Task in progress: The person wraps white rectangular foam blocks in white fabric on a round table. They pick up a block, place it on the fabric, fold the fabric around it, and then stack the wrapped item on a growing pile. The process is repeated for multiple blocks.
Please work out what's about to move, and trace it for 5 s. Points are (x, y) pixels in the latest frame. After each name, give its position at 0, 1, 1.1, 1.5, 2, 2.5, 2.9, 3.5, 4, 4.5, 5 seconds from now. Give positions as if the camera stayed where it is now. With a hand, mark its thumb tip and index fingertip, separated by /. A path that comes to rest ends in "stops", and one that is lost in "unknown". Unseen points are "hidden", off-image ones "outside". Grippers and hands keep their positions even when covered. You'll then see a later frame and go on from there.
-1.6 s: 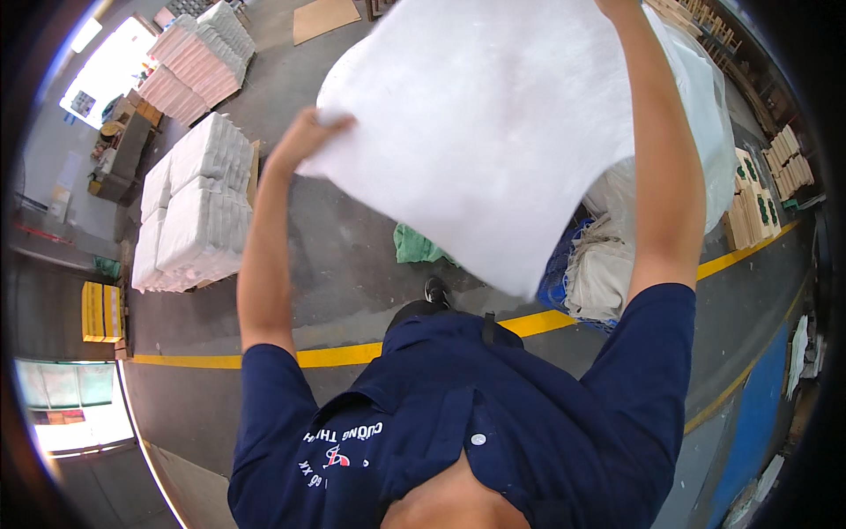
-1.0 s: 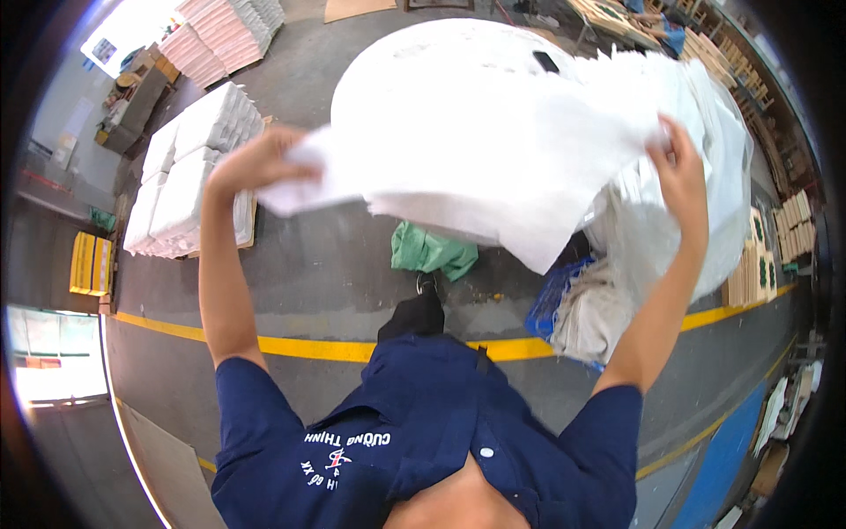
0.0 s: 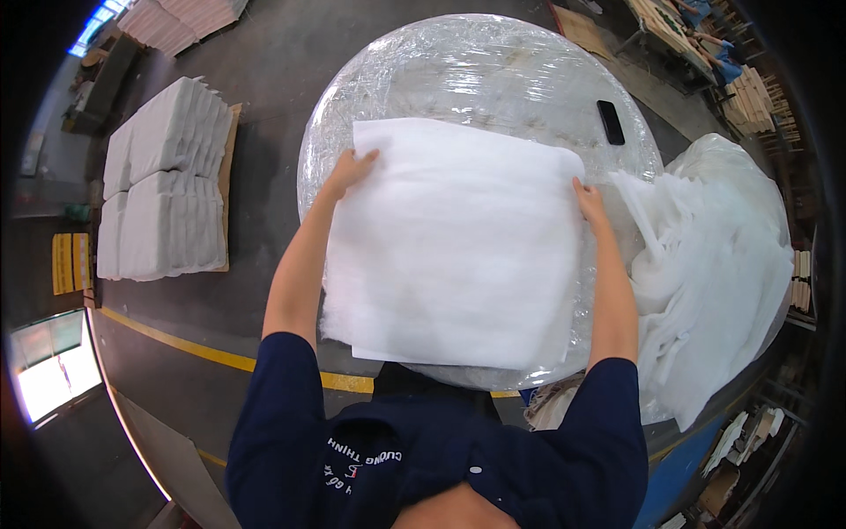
white batting sheet: (452, 245) (455, 275) (456, 272) (458, 259) (454, 250) (457, 248) (457, 249) stops
left hand: (380, 149)/(354, 152) (329, 327)/(324, 313) (336, 340)/(330, 326) (328, 325)/(322, 320) (342, 153)/(349, 171) (366, 140)/(365, 142) (361, 144)/(353, 147) (396, 151)/(374, 148) (408, 146)/(381, 150) (470, 152)/(463, 137) (419, 122)/(410, 141)
right hand: (571, 176)/(583, 185) (590, 325)/(590, 327) (589, 332)/(590, 334) (579, 329)/(580, 326) (570, 174)/(577, 174) (559, 169)/(563, 171) (558, 167)/(565, 165) (541, 170)/(551, 179) (544, 156)/(562, 164) (476, 155)/(481, 140) (538, 140)/(536, 148)

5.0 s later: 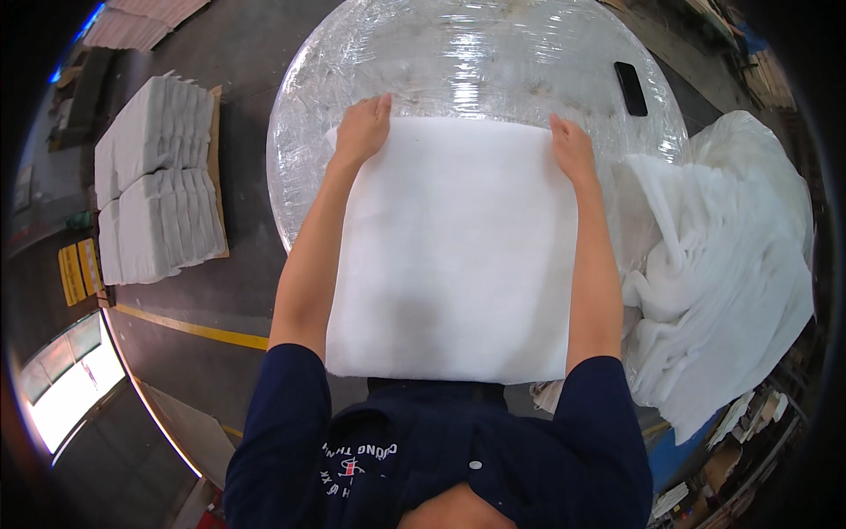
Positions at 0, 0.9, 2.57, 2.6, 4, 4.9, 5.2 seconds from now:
white batting sheet: (457, 245) (461, 243) (460, 266) (461, 265) (459, 247) (459, 249) (459, 242)
left hand: (398, 100)/(392, 119) (381, 125)/(354, 133) (355, 365)/(350, 360) (356, 361)/(350, 357) (410, 342)/(429, 328) (388, 327)/(376, 306) (396, 267)/(359, 239)
right hand: (547, 113)/(545, 121) (558, 134)/(573, 139) (559, 365)/(560, 354) (558, 362)/(561, 353) (491, 345)/(480, 337) (545, 321)/(570, 308) (561, 268)/(590, 259)

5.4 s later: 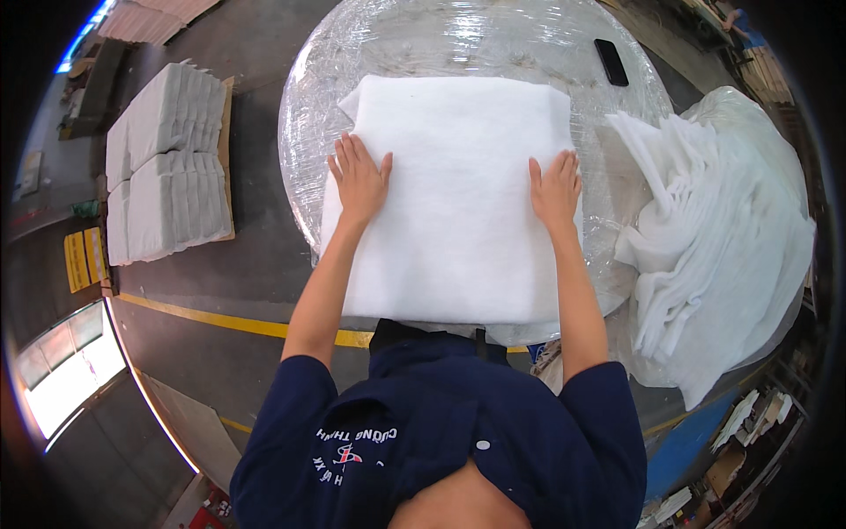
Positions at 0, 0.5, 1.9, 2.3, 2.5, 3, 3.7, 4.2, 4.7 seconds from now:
beige fabric cushion cover: hidden hidden hidden hidden hidden hidden (590, 372) (616, 423) (603, 519)
left hand: (392, 157)/(356, 138) (384, 134)/(360, 140) (405, 83)/(378, 80) (345, 191)/(326, 176) (353, 207)/(344, 205) (354, 181)/(327, 169) (555, 294)/(559, 271) (556, 299)/(567, 274) (633, 504)/(658, 517)
right hand: (532, 162)/(565, 156) (533, 135)/(550, 150) (520, 88)/(541, 88) (579, 263)/(591, 251) (563, 304)/(565, 298) (496, 398)/(487, 400) (551, 354)/(561, 345) (610, 432)/(616, 433) (631, 517)/(646, 521)

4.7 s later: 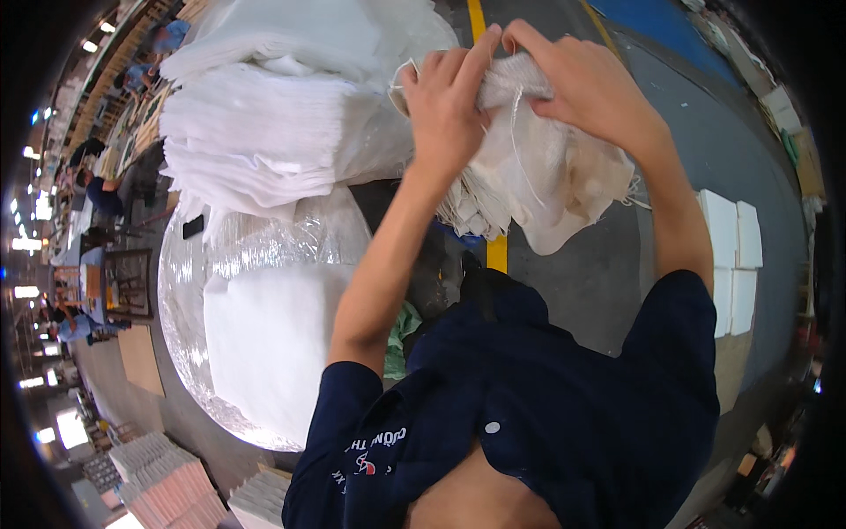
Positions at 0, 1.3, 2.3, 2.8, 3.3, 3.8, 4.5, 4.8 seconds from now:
beige fabric cushion cover: (549, 152) (507, 250) (450, 371) (212, 391) (159, 387) (283, 350) (276, 362) (280, 358)
left hand: (503, 98)/(481, 33) (468, 261)/(493, 225) (338, 487)/(333, 464) (161, 507)/(147, 491) (207, 502)/(195, 492) (326, 453)/(336, 449) (310, 469)/(309, 461) (314, 462)/(317, 458)
right hand: (534, 85)/(525, 47) (520, 312)/(492, 334) (576, 165)/(541, 163) (112, 156)/(100, 170) (172, 181)/(158, 197) (339, 262)/(340, 264) (311, 243)/(316, 250) (311, 236)/(316, 240)

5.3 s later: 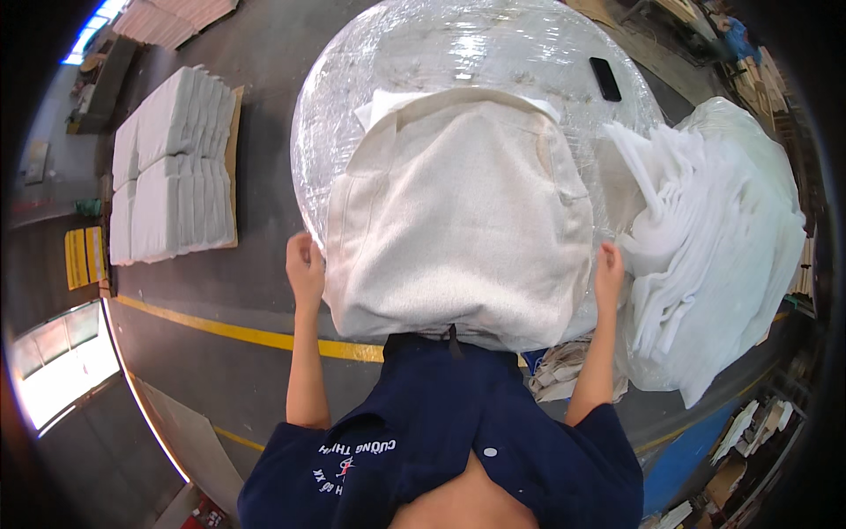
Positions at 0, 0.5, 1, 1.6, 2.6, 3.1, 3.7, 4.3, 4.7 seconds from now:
beige fabric cushion cover: (459, 222) (460, 215) (458, 198) (459, 203) stops
left hand: (317, 242)/(310, 235) (387, 106)/(387, 115) (382, 89)/(381, 100) (372, 96)/(370, 95) (387, 101)/(380, 97) (402, 92)/(395, 94) (416, 96)/(408, 98) (383, 111)/(364, 117) (352, 146)/(352, 159)
right hand: (598, 245)/(599, 240) (549, 123)/(553, 129) (547, 102)/(548, 109) (542, 102)/(552, 107) (525, 100)/(527, 106) (530, 100)/(530, 104) (434, 103)/(442, 94) (536, 99)/(538, 106) (555, 152)/(556, 162)

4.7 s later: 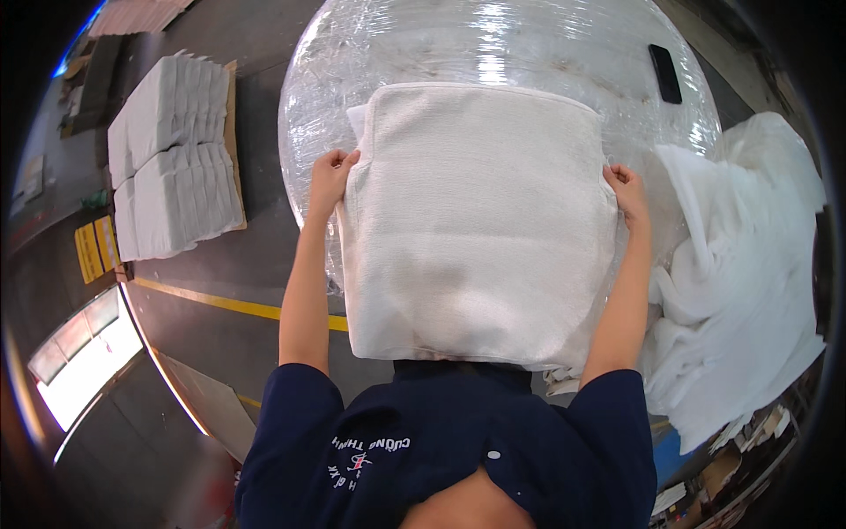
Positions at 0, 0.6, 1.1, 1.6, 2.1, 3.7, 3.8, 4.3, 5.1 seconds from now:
beige fabric cushion cover: (478, 222) (475, 230) (474, 238) (472, 250) (470, 238) (469, 244) (469, 244) (473, 244) (473, 250)
left hand: (352, 152)/(354, 164) (377, 160)/(368, 159) (355, 259)/(340, 245) (345, 311)/(354, 315) (355, 305)/(360, 301) (337, 316)/(356, 299) (336, 317)/(355, 300) (349, 328)/(352, 312) (343, 319)/(344, 306)
right hand: (599, 162)/(598, 171) (581, 173)/(595, 182) (610, 277)/(609, 265) (589, 331)/(585, 326) (580, 320)/(582, 312) (600, 319)/(590, 306) (599, 320)/(590, 307) (596, 325)/(598, 315) (566, 336)/(568, 323)

